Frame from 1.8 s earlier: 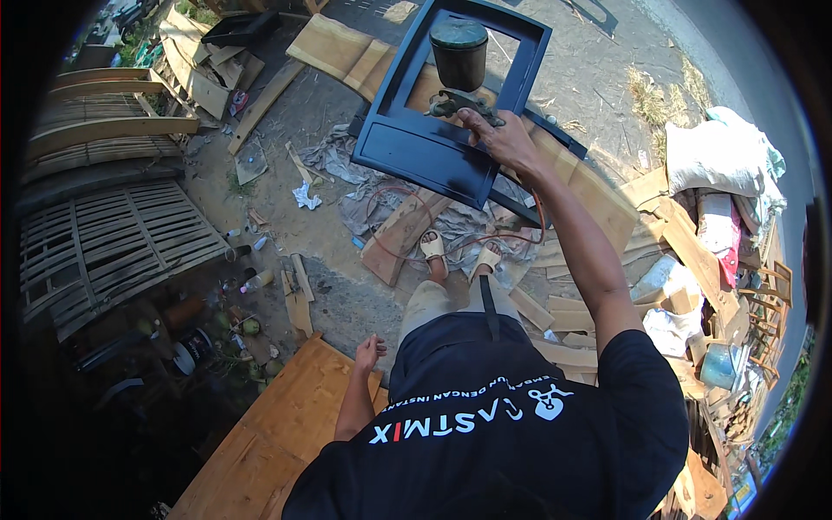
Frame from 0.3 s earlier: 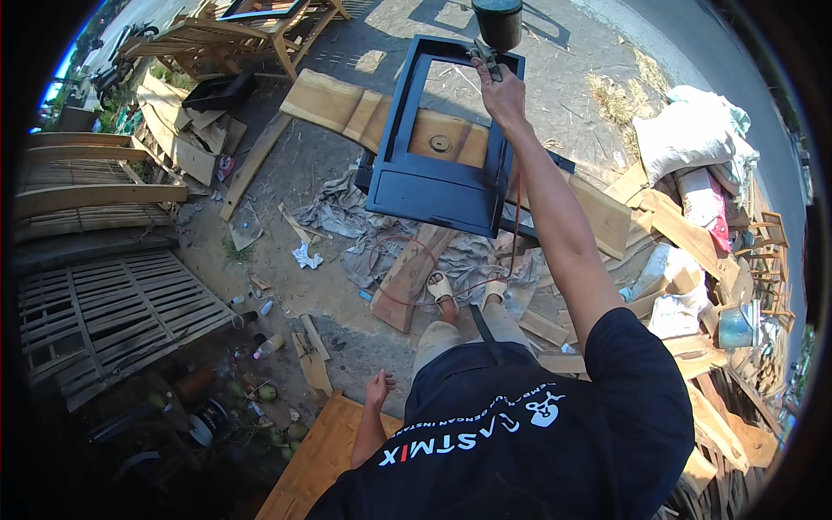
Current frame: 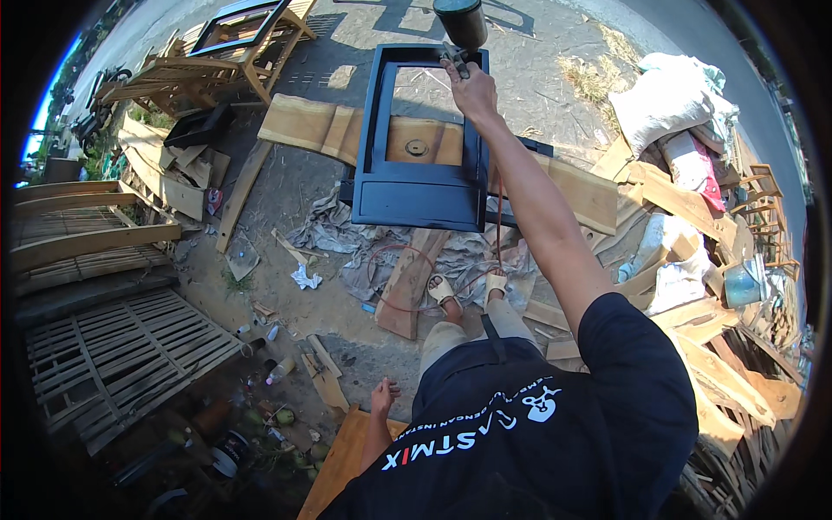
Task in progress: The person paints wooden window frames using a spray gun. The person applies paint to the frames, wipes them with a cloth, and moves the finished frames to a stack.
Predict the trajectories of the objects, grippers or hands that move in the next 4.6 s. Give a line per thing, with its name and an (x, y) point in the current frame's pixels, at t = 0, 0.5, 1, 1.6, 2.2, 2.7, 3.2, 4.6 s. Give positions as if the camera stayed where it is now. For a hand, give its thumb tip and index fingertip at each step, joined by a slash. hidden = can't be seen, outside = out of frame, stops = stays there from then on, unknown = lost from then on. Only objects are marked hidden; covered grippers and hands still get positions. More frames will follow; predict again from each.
spray gun with paint cup and red hose: (458, 47) (585, 218) (570, 309) (486, 362) (231, 271) (157, 222) (155, 176) (189, 177)
left hand: (385, 376)/(396, 382) (383, 336)/(391, 344) (416, 348)/(419, 354) (413, 372)/(418, 376) (259, 320)/(268, 321) (82, 378)/(74, 370) (122, 219)/(131, 214) unknown
right hand: (442, 63)/(463, 74) (570, 229)/(560, 232) (552, 318)/(546, 319) (485, 339)/(483, 322) (293, 280)/(298, 270) (210, 222)/(223, 223) (194, 186)/(201, 184) (209, 189)/(214, 188)

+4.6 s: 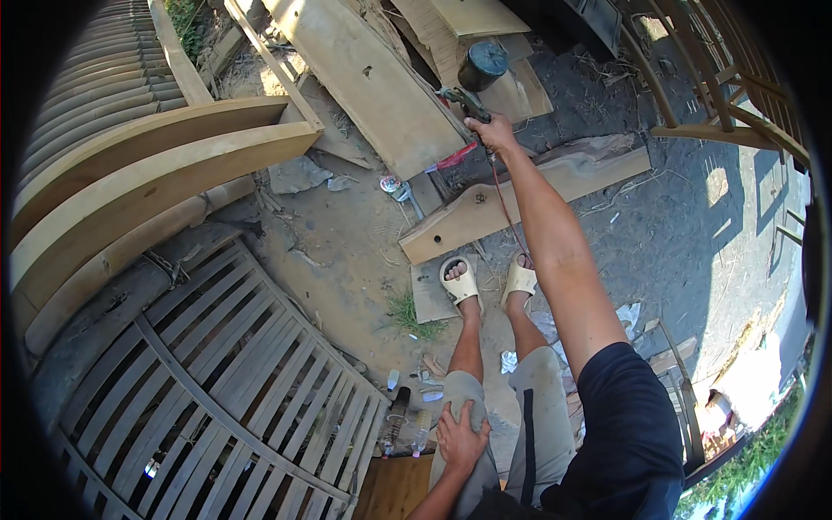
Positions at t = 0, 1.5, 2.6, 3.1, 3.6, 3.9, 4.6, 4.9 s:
black wooden window frame with solid panel: (698, 467) (698, 467) (698, 467) (698, 467) (698, 467) (690, 457) (692, 469) (689, 481)
right hand: (463, 121)/(470, 122) (565, 378)/(570, 372) (554, 457)/(548, 452) (597, 463)/(594, 456) (632, 517)/(623, 503) (634, 506)/(636, 484) (630, 518)/(637, 496) outside/(633, 503)

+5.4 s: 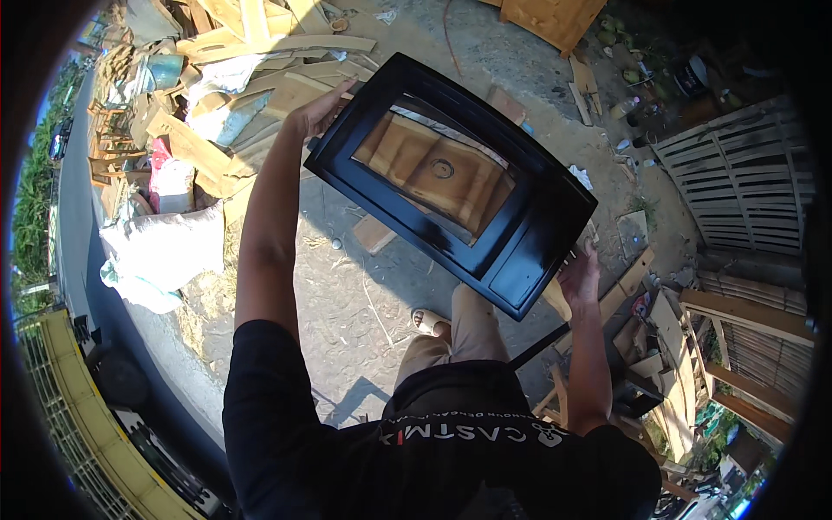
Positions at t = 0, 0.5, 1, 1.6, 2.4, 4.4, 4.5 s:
black wooden window frame with solid panel: (450, 182) (428, 170) (411, 161) (408, 154) (394, 143) stops
left hand: (354, 77)/(364, 107) (413, 52)/(404, 66) (458, 47)/(445, 52) (438, 39)/(441, 28) (253, 196)/(246, 190) (272, 328)/(278, 321) (274, 325)/(278, 320)
right hand: (592, 242)/(563, 236) (477, 289)/(480, 270) (388, 271)/(408, 258) (386, 252)/(399, 237) (296, 366)/(294, 360) (293, 385)/(301, 384) (299, 390)/(307, 389)

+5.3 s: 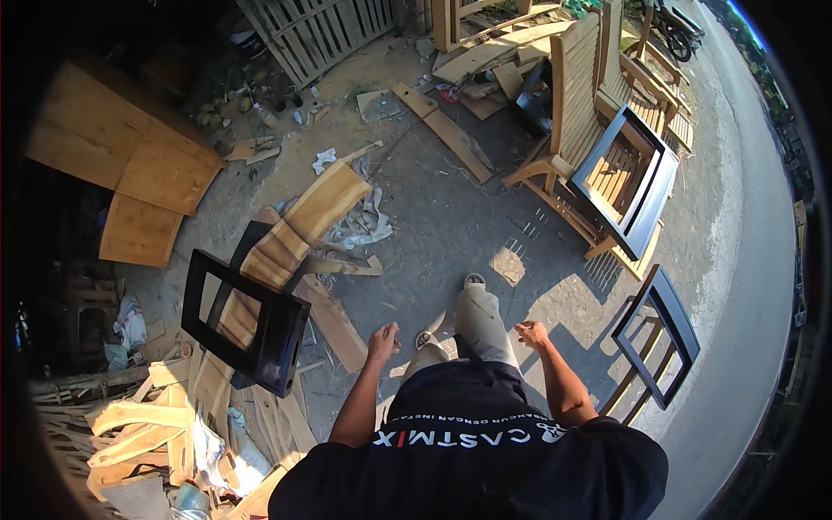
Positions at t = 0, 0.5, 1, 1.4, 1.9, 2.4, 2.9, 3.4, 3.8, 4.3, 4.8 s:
spray gun with paint cup and red hose: hidden (481, 77) (481, 77) (477, 77) (417, 60) (387, 167) (374, 398) (343, 457) (336, 422) (325, 422) (327, 426)
left hand: (395, 326)/(398, 332) (436, 282)/(428, 290) (437, 277)/(434, 283) (445, 267)/(444, 274) (446, 287)/(443, 291) (444, 342)/(440, 341) (443, 365)/(438, 358) (400, 440)/(398, 435) (406, 427)/(398, 418) (443, 468)/(431, 458) (403, 497)/(397, 493)
right hand: (514, 325)/(517, 326) (469, 140)/(478, 144) (463, 91)/(476, 99) (468, 83)/(472, 86) (422, 83)/(421, 82) (410, 205)/(398, 201) (407, 397)/(396, 389) (370, 461)/(363, 450) (358, 435)/(360, 426) (341, 429)/(344, 424) (339, 431)/(345, 425)

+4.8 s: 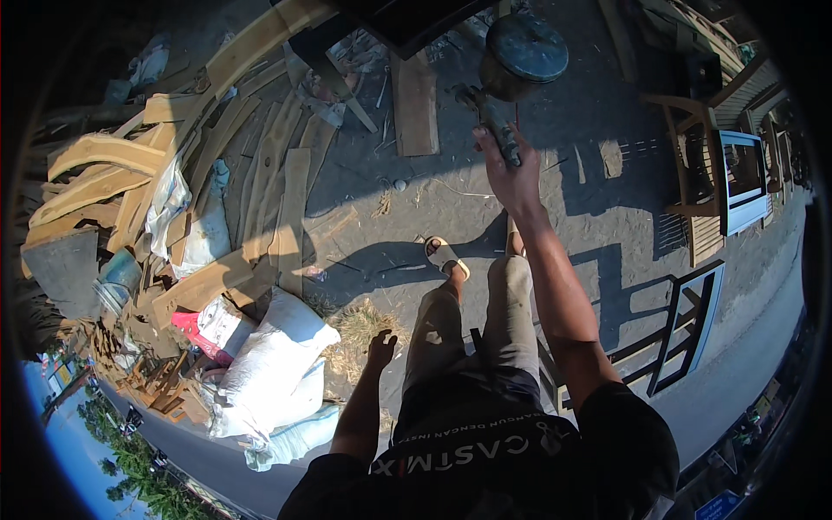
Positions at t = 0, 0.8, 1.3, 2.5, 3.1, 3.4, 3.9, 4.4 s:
spray gun with paint cup and red hose: (504, 88) (707, 75) hidden outside outside outside outside outside
left hand: (397, 336)/(389, 327) (441, 240)/(434, 238) (578, 94)/(569, 99) (648, 34)/(648, 37) outside outside outside outside
right hand: (478, 129)/(483, 132) (699, 79)/(677, 75) unknown

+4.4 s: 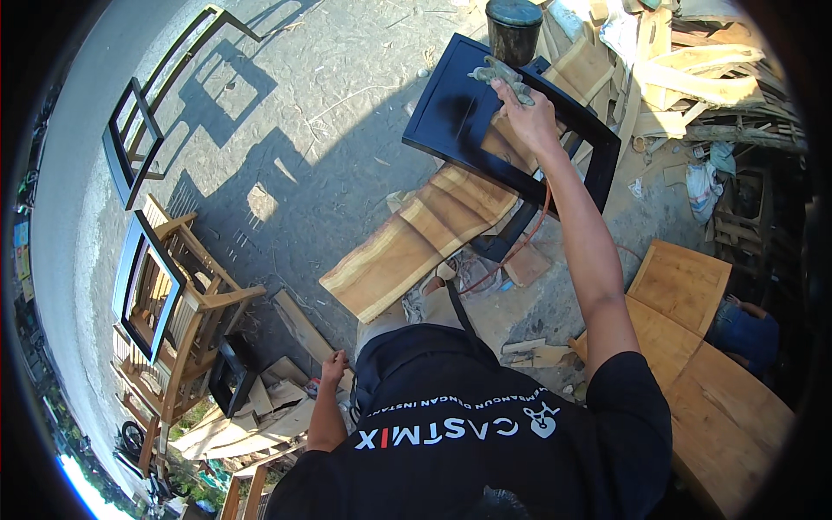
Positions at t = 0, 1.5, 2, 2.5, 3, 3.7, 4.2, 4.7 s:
spray gun with paint cup and red hose: (507, 60) (498, 75) (516, 59) (496, 113) (555, 101) (482, 382) (364, 335) (320, 276)
left hand: (343, 349)/(344, 352) (336, 338)/(338, 341) (336, 342)/(337, 344) (328, 333)/(330, 335) (313, 321)/(314, 324) (309, 272)/(311, 274) (250, 196)/(252, 199) (239, 151)/(240, 157)
right hand: (492, 83)/(500, 98) (486, 99)/(494, 119) (500, 80)/(508, 97) (487, 138)/(492, 153) (540, 124)/(528, 128) (458, 394)/(454, 369) (333, 328)/(344, 318) (289, 257)/(311, 257)

